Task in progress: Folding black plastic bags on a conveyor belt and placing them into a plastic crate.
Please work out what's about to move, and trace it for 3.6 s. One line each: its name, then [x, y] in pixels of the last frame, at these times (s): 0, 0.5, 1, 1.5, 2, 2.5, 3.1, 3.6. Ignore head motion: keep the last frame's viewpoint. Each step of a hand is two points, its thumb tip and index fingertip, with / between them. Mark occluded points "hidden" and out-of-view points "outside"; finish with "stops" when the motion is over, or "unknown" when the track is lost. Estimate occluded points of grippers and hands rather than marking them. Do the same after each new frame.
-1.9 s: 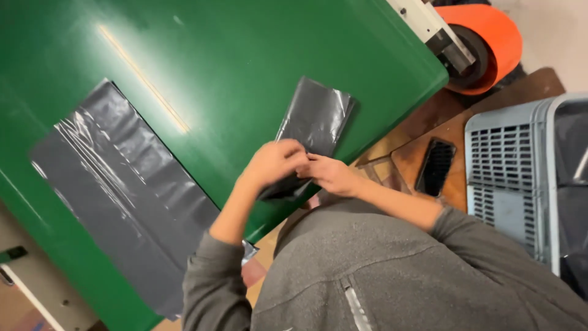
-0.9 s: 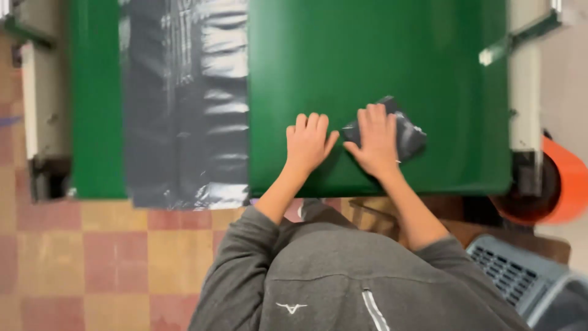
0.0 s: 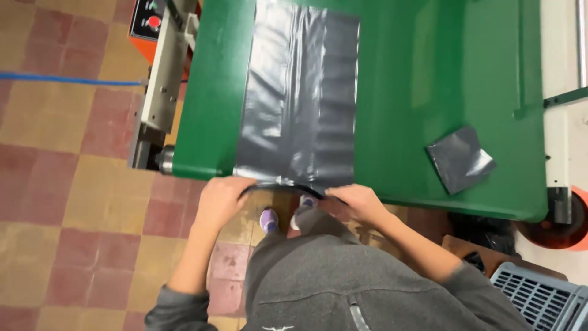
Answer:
black plastic bag: [300, 99] [312, 92] [312, 94] [301, 111] [317, 113] [321, 128] [411, 151] [438, 154]
left hand: [247, 193]/[252, 180] [284, 29]/[278, 27] [305, 37]/[296, 22] [246, 62]/[263, 71] [282, 142]/[277, 141] [317, 106]/[304, 113] [430, 136]/[427, 131] [461, 142]/[456, 130]
right hand: [338, 205]/[330, 191] [373, 50]/[378, 47] [348, 46]/[354, 38] [344, 126]/[343, 119] [309, 145]/[304, 125] [342, 144]/[336, 143] [444, 165]/[458, 163] [477, 165]/[511, 164]

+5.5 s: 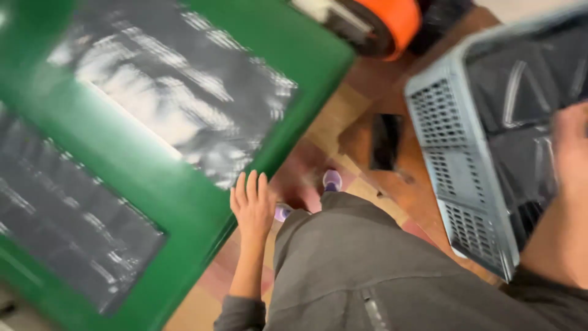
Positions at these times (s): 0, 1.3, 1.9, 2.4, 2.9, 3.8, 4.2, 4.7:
black plastic bag: [175, 83] [203, 162] [190, 161] [177, 143] [175, 141] [217, 121] [202, 124] [203, 125]
black plastic bag: [64, 216] [64, 216] [64, 216] [64, 216] [64, 216] [64, 216] [64, 216] [97, 241]
left hand: [269, 194]/[260, 174] [129, 165]/[128, 165] [112, 168]/[97, 172] [116, 200]/[148, 168] [136, 184]/[116, 183] [182, 131]/[186, 139] [169, 199]/[138, 193] [165, 316]/[128, 313]
right hand: [508, 119]/[531, 102] [193, 100]/[190, 92] [171, 104]/[166, 94] [204, 117]/[191, 118] [211, 127]/[198, 127] [231, 125]/[225, 124] [213, 166]/[211, 154] [178, 286]/[149, 286]

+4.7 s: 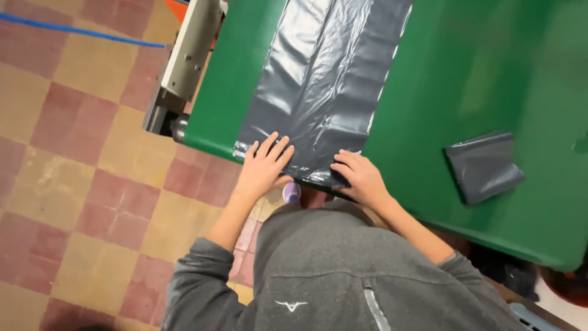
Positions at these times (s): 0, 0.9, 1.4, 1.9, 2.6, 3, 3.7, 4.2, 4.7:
black plastic bag: [323, 78] [344, 106] [343, 115] [332, 119] [357, 142] [364, 140] [465, 157] [453, 150] [510, 270]
left hand: [289, 182]/[290, 147] [326, 27]/[327, 21] [313, 53]/[330, 65] [296, 123]/[288, 92] [354, 119]/[345, 138] [372, 119]/[361, 108] [498, 144]/[490, 135] [491, 149]/[490, 132] outside
right hand: [336, 190]/[334, 165] [402, 59]/[409, 47] [392, 82]/[394, 72] [369, 154]/[368, 148] [353, 170]/[351, 159] [378, 161]/[373, 158] [507, 175]/[529, 182] [514, 181]/[550, 186] [570, 325]/outside

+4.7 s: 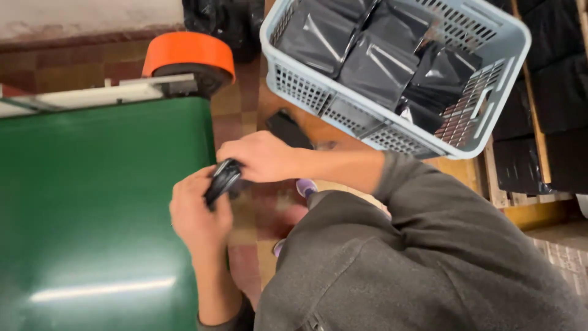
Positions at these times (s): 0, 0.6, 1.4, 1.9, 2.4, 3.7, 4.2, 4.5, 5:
black plastic bag: [225, 182] outside outside hidden hidden hidden hidden hidden hidden
left hand: [218, 185]/[206, 179] [255, 147]/[238, 133] [247, 239]/[232, 237] outside outside outside outside outside outside
right hand: [236, 172]/[222, 159] outside [340, 11]/outside [182, 131]/[174, 107] outside outside outside outside outside

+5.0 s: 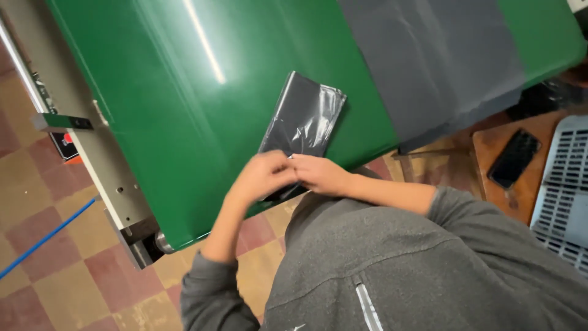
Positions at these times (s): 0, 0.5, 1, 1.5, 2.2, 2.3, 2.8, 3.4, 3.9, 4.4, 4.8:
black plastic bag: [301, 129] [309, 109] [304, 105] stops
black plastic bag: [432, 55] [432, 55] [442, 0] outside outside outside [429, 1] [446, 8] [459, 22] [472, 23] [352, 80]
left hand: [290, 170]/[287, 168] [287, 102]/[271, 113] [413, 144]/[433, 116] [434, 80]/[436, 71] outside outside [321, 22]/[350, 24] [403, 86]/[397, 88] [432, 11]/[418, 28] [457, 10]/[441, 8] [334, 84]/[313, 86]
right hand: [303, 181]/[288, 172] [339, 116]/[325, 119] [434, 144]/[429, 129] [552, 64]/[553, 49] outside outside [481, 19]/[480, 11] [438, 71]/[430, 53] [472, 52]/[463, 48] [479, 48]/[476, 45] [373, 94]/[368, 75]

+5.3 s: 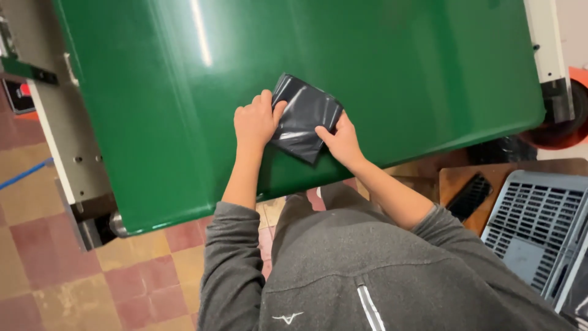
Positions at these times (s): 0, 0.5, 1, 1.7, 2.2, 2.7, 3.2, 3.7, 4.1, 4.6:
black plastic bag: [305, 118] [366, 134] [561, 213] outside outside hidden hidden hidden hidden hidden
black plastic bag: hidden hidden hidden hidden hidden outside outside [214, 130] [242, 131] [238, 103]
left hand: [286, 103]/[267, 101] [367, 127]/[369, 114] outside [547, 215]/[563, 202] [501, 207]/[509, 193] [414, 198]/[410, 177] [280, 209]/[260, 179] [218, 224]/[214, 204] [201, 203]/[196, 192] [157, 77]/[153, 77]
right hand: [317, 128]/[325, 107] [379, 143]/[422, 96] [585, 239]/outside outside outside outside [320, 208]/[316, 189] [291, 196]/[277, 190] [321, 154]/[318, 145] [254, 42]/[248, 17]

